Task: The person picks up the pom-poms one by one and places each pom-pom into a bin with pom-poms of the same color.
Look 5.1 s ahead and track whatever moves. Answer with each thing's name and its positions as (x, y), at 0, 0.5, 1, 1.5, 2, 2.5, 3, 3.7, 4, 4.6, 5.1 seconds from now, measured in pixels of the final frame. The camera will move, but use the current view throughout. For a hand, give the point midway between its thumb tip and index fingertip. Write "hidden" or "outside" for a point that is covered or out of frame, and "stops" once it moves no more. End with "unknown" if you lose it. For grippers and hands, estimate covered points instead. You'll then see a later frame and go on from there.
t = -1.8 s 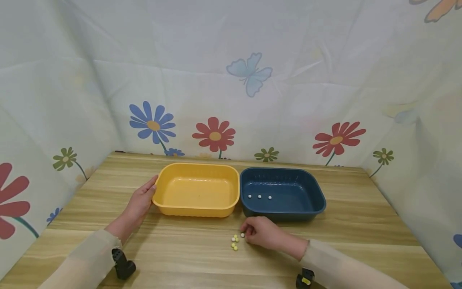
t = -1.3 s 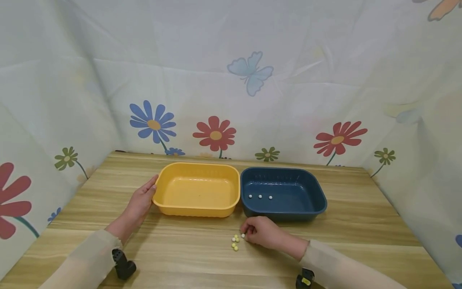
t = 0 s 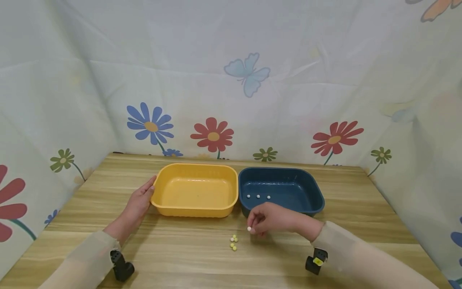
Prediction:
small white pom-pom: (249, 229) (256, 211) (263, 196) (269, 190) (275, 190) (279, 192) (277, 197) stops
right hand: (245, 228) (252, 211) (259, 196) (265, 190) (270, 190) (274, 192) (273, 195) (274, 196) (273, 196) (273, 183) (260, 192)

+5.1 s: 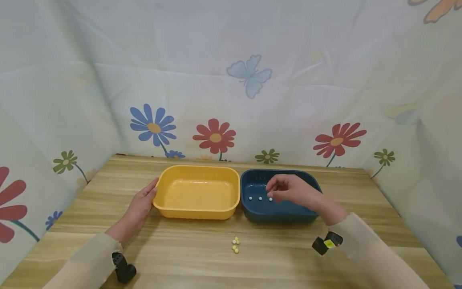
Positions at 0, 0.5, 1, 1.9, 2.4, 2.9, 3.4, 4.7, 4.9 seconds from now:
small yellow pom-pom: (236, 251) (236, 251) (236, 251) (237, 250) (234, 248) (221, 216) (203, 190) (191, 189) (190, 192)
right hand: (262, 193) (243, 225) (235, 247) (235, 248) (232, 246) (218, 216) (201, 191) (189, 189) (188, 191)

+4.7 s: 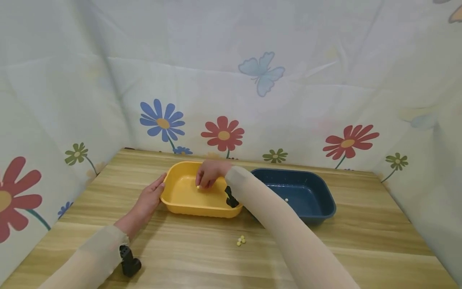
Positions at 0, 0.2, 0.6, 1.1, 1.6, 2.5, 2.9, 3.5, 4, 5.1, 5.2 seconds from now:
small yellow pom-pom: (243, 241) (243, 241) (243, 241) (243, 241) (243, 241) (243, 241) (243, 241) (243, 241) (244, 241) (246, 226) (245, 220)
right hand: (196, 186) (195, 188) (193, 190) (195, 187) (193, 179) (220, 192) (234, 221) (241, 240) (242, 240) (243, 225) (242, 220)

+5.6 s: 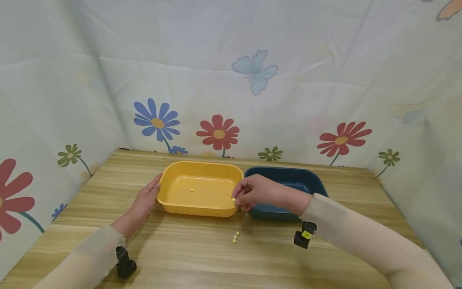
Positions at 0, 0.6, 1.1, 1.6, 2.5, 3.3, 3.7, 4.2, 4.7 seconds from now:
small yellow pom-pom: (234, 200) (213, 178) (203, 179) (199, 184) (196, 191) stops
right hand: (230, 200) (209, 179) (200, 179) (197, 184) (193, 190) (190, 178) (204, 164) (224, 189) (235, 224)

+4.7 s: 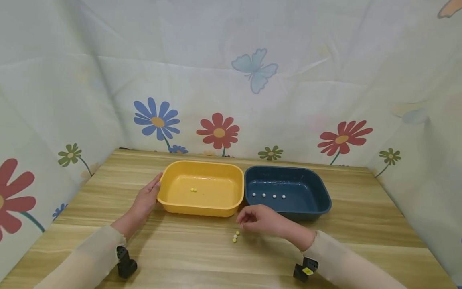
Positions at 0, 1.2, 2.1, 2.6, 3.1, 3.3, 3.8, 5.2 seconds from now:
small yellow pom-pom: (238, 232) (237, 232) (232, 207) (219, 170) (206, 165) (199, 168) (196, 178) (198, 187)
right hand: (235, 223) (236, 231) (229, 207) (216, 171) (203, 166) (196, 169) (194, 178) (195, 187)

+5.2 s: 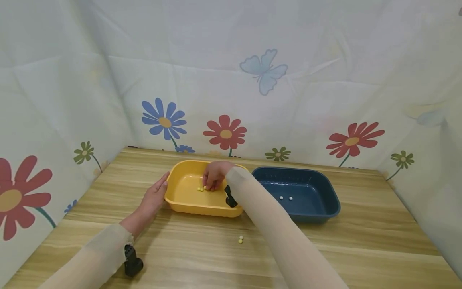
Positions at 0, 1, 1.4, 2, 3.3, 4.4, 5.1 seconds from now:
small white pom-pom: (241, 237) (241, 237) (241, 237) (241, 237) (241, 237) (243, 235) (264, 215)
right hand: (202, 187) (202, 188) (201, 187) (196, 175) (239, 229) (240, 235) (260, 215)

